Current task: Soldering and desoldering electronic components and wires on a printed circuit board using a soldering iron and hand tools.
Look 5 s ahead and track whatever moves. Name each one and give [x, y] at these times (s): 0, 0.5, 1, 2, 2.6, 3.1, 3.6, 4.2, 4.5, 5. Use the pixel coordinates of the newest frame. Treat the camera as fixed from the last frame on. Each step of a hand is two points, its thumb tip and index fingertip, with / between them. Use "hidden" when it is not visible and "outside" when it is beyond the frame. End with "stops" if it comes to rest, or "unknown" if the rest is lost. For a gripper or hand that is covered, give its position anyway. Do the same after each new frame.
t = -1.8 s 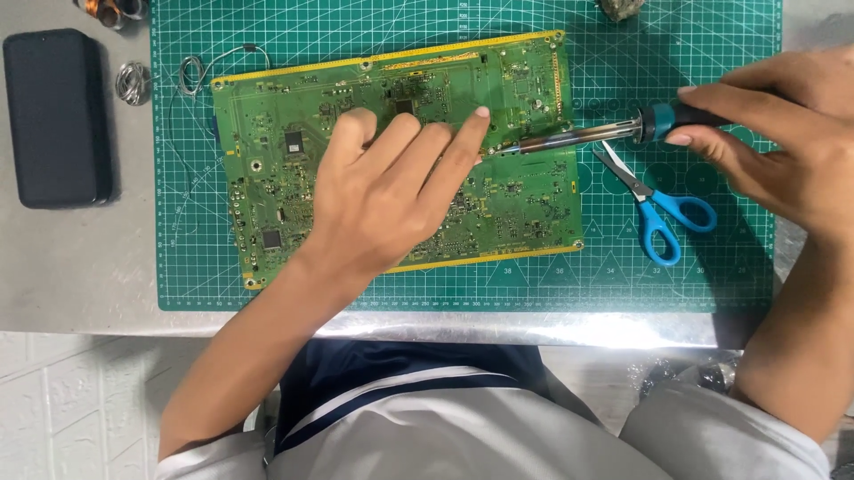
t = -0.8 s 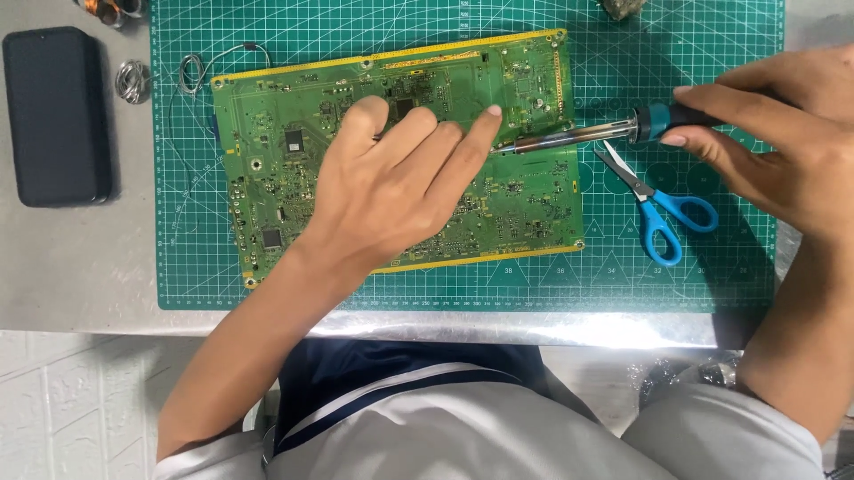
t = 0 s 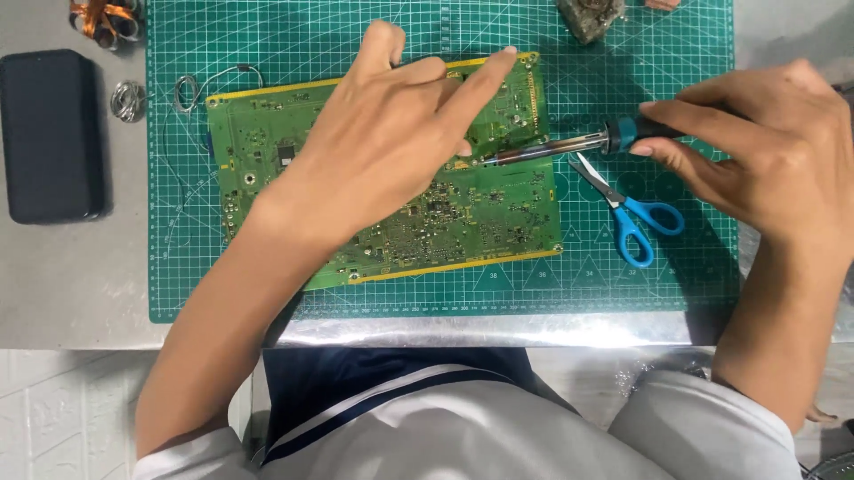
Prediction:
left hand: [448, 115]/[504, 52] [451, 120]/[510, 32] [459, 137]/[514, 34] [456, 127]/[541, 15] [455, 124]/[543, 18] [454, 124]/[538, 21] [457, 123]/[537, 23] [458, 125]/[536, 27] stops

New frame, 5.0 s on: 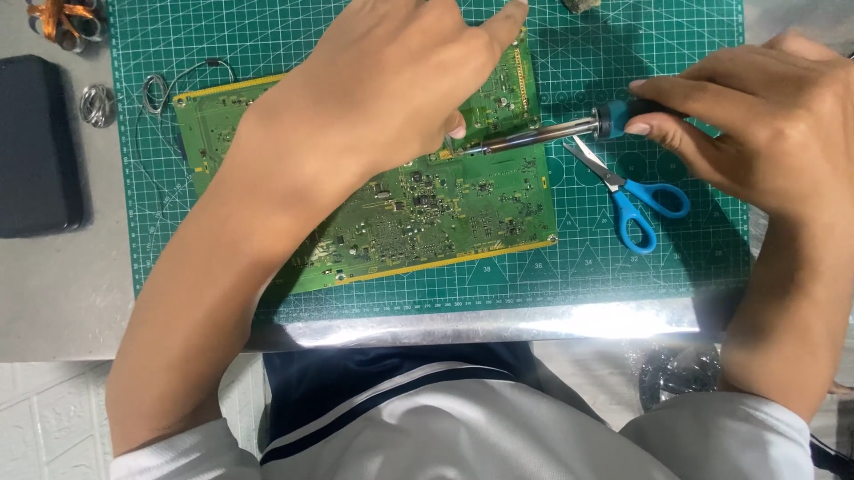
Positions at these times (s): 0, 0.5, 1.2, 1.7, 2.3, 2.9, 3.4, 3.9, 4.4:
soldering iron with teal and black handle: [599, 121] [604, 121] [617, 117] [646, 103] [640, 105] [633, 112] stops
metal tweezers: [447, 140] [447, 140] hidden hidden [400, 155] [411, 165] [416, 164] stops
left hand: [433, 107]/outside [433, 107]/outside [436, 112]/outside [425, 165]/[432, 137] [390, 161]/[402, 145] [395, 169]/[408, 165] [401, 169]/[405, 167] [402, 168]/[406, 170] [403, 169]/[403, 173]
right hand: [626, 131]/[641, 87] [631, 130]/[646, 87] [643, 126]/[661, 80] [674, 118]/[696, 67] [672, 119]/[686, 71] [666, 126]/[677, 76] stops

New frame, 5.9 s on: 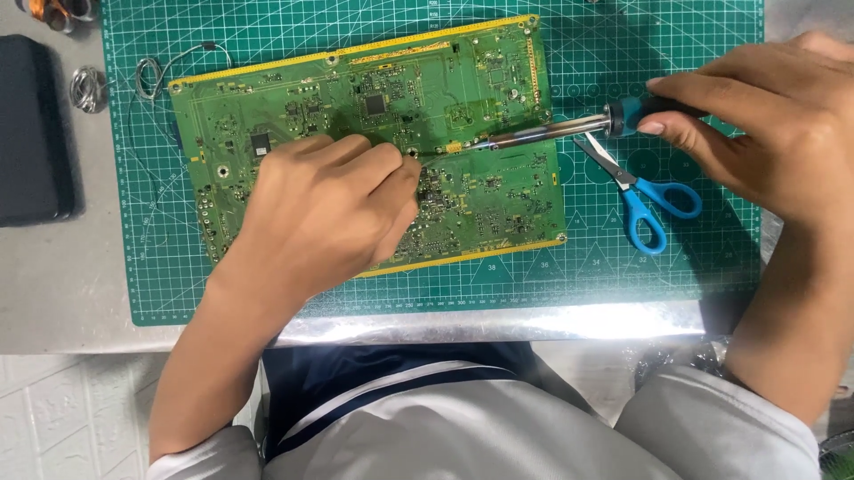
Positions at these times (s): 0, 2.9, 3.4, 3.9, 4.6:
soldering iron with teal and black handle: [612, 119] hidden hidden outside [640, 107]
metal tweezers: [422, 159] [419, 116] [415, 119] [401, 120] [397, 137]
left hand: [401, 167]/[387, 190] [396, 122]/[406, 128] [388, 123]/[402, 126] [378, 129]/[393, 123] [402, 125]/[415, 129]

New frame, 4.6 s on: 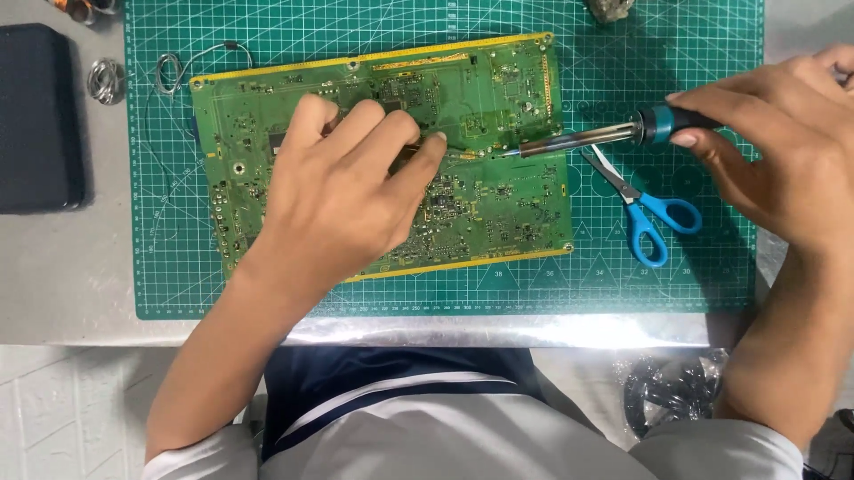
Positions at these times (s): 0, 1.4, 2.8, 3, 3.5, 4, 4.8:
soldering iron with teal and black handle: [642, 127] [634, 129] [625, 130] stops
metal tweezers: [418, 144] [402, 151] [378, 112] [378, 113] [378, 113] [383, 111] [389, 112]
left hand: [423, 133]/[435, 138] [430, 129]/[416, 173] [435, 126]/[420, 180] [435, 124]/[420, 180] [436, 125]/[421, 181] [435, 128]/[426, 174] [442, 123]/[428, 174]
right hand: [676, 136]/[680, 95] [666, 139]/[672, 95] [655, 134]/[667, 98] stops

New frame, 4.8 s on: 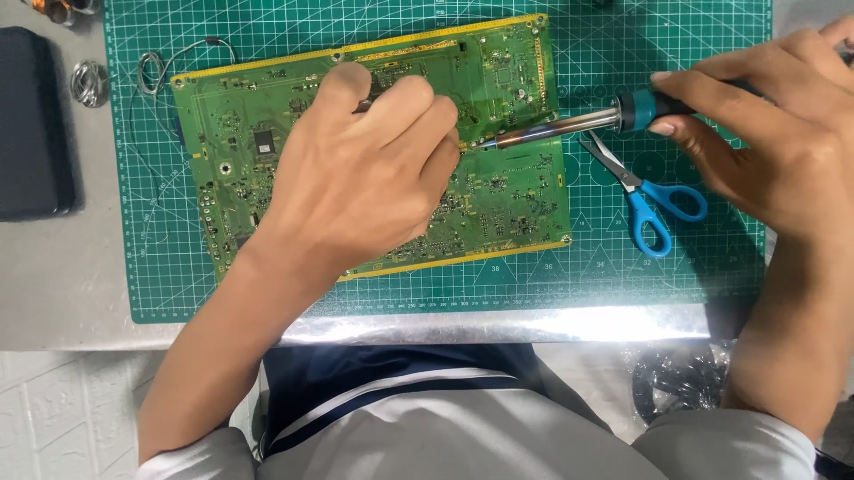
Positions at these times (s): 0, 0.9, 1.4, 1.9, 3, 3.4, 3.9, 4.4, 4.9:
soldering iron with teal and black handle: [622, 112] [622, 112] [623, 111] [623, 112] [625, 111] [623, 111] [625, 113] [653, 100] [649, 103]
metal tweezers: [366, 105] [365, 105] [351, 105] [337, 104] [340, 106] [345, 107] [357, 118] [368, 130] [368, 130]
small coil of solder wire: [88, 84] [88, 84] [88, 84] [88, 84] [88, 84] [88, 84] [88, 84] [18, 87] [136, 74]
left hand: [422, 115]/[411, 169] [421, 117]/[410, 169] [438, 118]/[435, 125] [439, 124]/[427, 137] [442, 117]/[423, 142] [438, 116]/[422, 144] [431, 123]/[423, 136] [46, 56]/[60, 45] [112, 72]/[108, 147]
right hand: [655, 114]/[666, 75] [657, 113]/[667, 74] [658, 116]/[667, 74] [659, 119]/[667, 74] [663, 118]/[671, 73] [660, 118]/[669, 74] [663, 119]/[670, 71] [689, 122]/[690, 64] [684, 123]/[689, 66]

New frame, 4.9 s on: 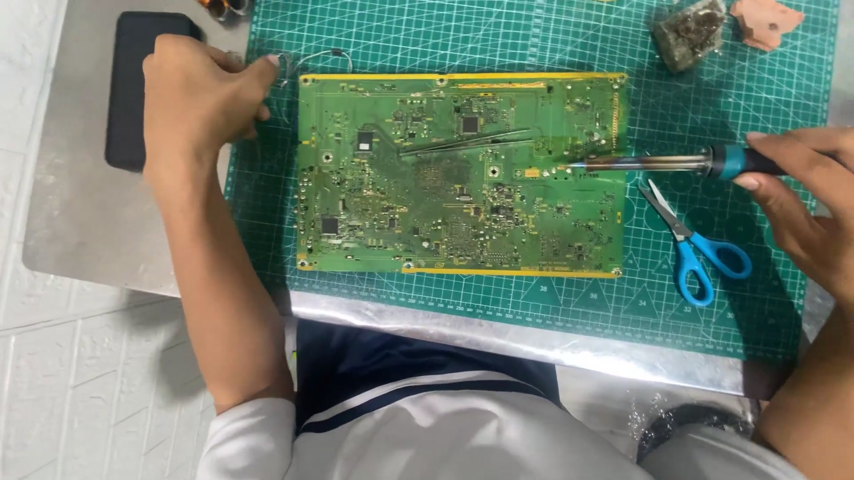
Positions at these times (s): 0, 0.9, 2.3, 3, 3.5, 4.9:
soldering iron with teal and black handle: [713, 161] [707, 165] [688, 167] stops
small coil of solder wire: [310, 64] [512, 73] [519, 98] [527, 98] [532, 101] hidden
left hand: [266, 61]/[249, 119] [546, 135]/[539, 138] [553, 145]/[546, 151] [562, 145]/[550, 151] [565, 147]/[554, 156] [432, 36]/[425, 59]
right hand: [743, 183]/[755, 135] [738, 178]/[753, 138] [720, 174]/[733, 139] stops

